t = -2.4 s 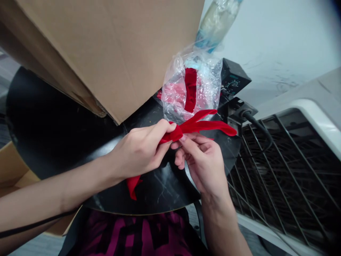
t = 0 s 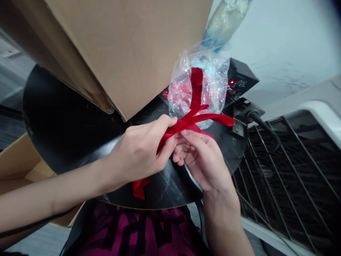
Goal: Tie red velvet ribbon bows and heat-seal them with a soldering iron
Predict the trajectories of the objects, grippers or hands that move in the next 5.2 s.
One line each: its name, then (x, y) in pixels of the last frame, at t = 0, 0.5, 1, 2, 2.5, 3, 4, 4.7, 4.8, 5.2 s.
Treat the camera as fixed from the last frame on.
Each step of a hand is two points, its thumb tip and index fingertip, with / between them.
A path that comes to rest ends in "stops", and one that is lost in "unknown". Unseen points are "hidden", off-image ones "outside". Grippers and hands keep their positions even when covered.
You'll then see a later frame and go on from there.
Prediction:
red velvet ribbon bow: (182, 124) (185, 127) (177, 135) (180, 128) (179, 133) (178, 134) (179, 134) (176, 146) (176, 147) (179, 152)
short red velvet strip: (178, 127) (180, 132) (177, 128) (174, 119) (172, 125) (172, 126) (173, 127) (180, 138) (179, 142) (223, 145)
left hand: (170, 135)/(177, 126) (170, 141)/(183, 128) (174, 136)/(168, 145) (181, 129)/(178, 121) (181, 135)/(178, 133) (181, 130)/(180, 130) (180, 141)/(178, 122) (178, 145)/(171, 134) (175, 150)/(171, 138) (179, 137)/(170, 130)
right hand: (180, 129)/(172, 139) (180, 131)/(182, 146) (183, 138)/(182, 145) (180, 132)/(180, 132) (182, 137)/(180, 139) (182, 137)/(180, 141) (187, 138)/(185, 140) (194, 153)/(195, 136) (188, 154)/(189, 138) (232, 150)/(231, 140)

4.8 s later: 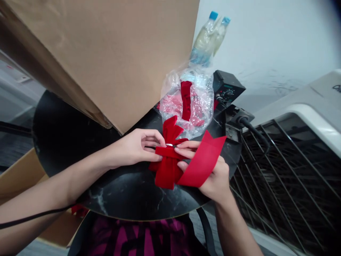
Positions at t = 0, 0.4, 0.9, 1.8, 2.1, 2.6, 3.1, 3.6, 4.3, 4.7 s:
red velvet ribbon bow: (169, 156) (174, 160) (174, 160) (174, 160) (176, 163) (183, 149) (186, 157) (184, 154) stops
short red velvet strip: (169, 152) (213, 152) (185, 142) (180, 149) (178, 155) (184, 152) (185, 157) stops
left hand: (166, 159)/(163, 149) (167, 147)/(161, 141) (185, 148)/(189, 138) (180, 146)/(179, 144) (175, 168)/(172, 162) (182, 159)/(186, 148) (186, 164)/(178, 156) (183, 157)/(180, 150) (181, 157)/(179, 152) (180, 157)/(180, 152)
right hand: (179, 162)/(176, 148) (221, 156)/(220, 147) (188, 146)/(188, 132) (184, 149)/(181, 148) (182, 158)/(181, 162) (187, 161)/(189, 151) (186, 167)/(192, 159) (187, 163)/(187, 156) (187, 159)/(189, 162) (188, 160)/(192, 166)

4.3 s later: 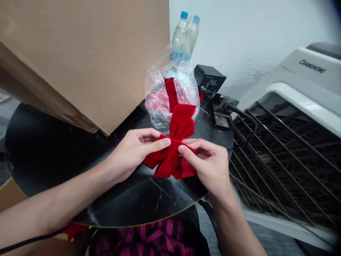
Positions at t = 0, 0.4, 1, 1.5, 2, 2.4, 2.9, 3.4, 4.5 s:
red velvet ribbon bow: (175, 144) (176, 145) (176, 150) (180, 149) (179, 150) (180, 161) (173, 147) (170, 149) (168, 158)
short red velvet strip: (174, 144) (176, 145) (177, 152) (180, 151) (179, 155) (180, 153) (181, 151) (177, 154) (167, 158)
left hand: (172, 147)/(169, 142) (171, 147)/(171, 141) (175, 149)/(167, 140) (177, 154)/(178, 148) (177, 161)/(165, 139) (177, 154)/(175, 164) (174, 147)/(170, 148) (171, 143)/(169, 153) (172, 165)/(173, 163)
right hand: (178, 148)/(181, 151) (180, 149)/(185, 154) (180, 155)/(187, 159) (182, 153)/(188, 158) (181, 157)/(187, 164) (188, 168)/(183, 174) (186, 191)/(165, 186) (189, 194)/(170, 188) (175, 159)/(172, 159)

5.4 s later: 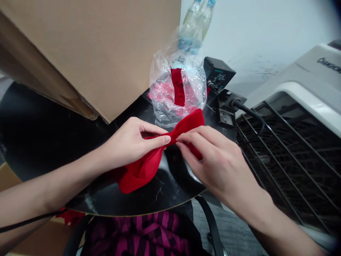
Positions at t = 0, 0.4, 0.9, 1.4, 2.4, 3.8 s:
red velvet ribbon bow: (172, 139) (172, 135) (166, 130) stops
short red velvet strip: (172, 139) (172, 135) (165, 127) (166, 129) (167, 131) (165, 132)
black soldering iron: (241, 106) (241, 106) (241, 106) (241, 106) (247, 110) (283, 121)
left hand: (173, 139)/(176, 138) (172, 134)/(175, 135) (169, 129)/(166, 119) (168, 124)/(157, 118) (168, 130)/(170, 128) (168, 131)/(167, 128)
right hand: (182, 147)/(179, 144) (189, 149)/(178, 146) (166, 139)/(163, 140) (184, 214)/(189, 218) (250, 113)/(246, 109) (303, 124)/(303, 121)

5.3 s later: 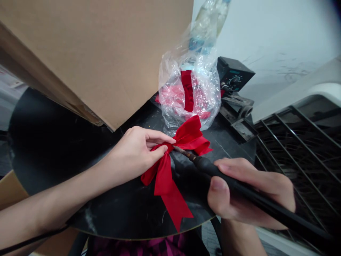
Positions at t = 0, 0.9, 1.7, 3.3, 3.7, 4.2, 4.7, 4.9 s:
black soldering iron: hidden hidden hidden outside (296, 124) (275, 113) (272, 115) (280, 115)
left hand: (173, 148)/(178, 144) (171, 147)/(178, 144) (171, 148)/(178, 144) (170, 143)/(173, 138) (170, 145)/(174, 139) (171, 146)/(175, 142) (174, 148)/(171, 138) (174, 148)/(173, 135)
right hand: (210, 174)/(214, 170) (212, 177)/(215, 174) (207, 176)/(211, 173) outside (296, 121)/(302, 124) (255, 114)/(260, 110) (254, 122)/(249, 123) (253, 138)/(250, 139)

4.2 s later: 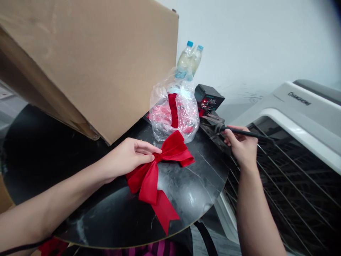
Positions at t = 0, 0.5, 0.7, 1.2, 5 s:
left hand: (160, 157)/(163, 153) (162, 159)/(159, 150) (162, 159)/(161, 148) (162, 160)/(162, 143) unknown
right hand: (225, 130)/(228, 127) (223, 137)/(221, 137) (221, 150)/(221, 150) (178, 175)/(178, 175) outside

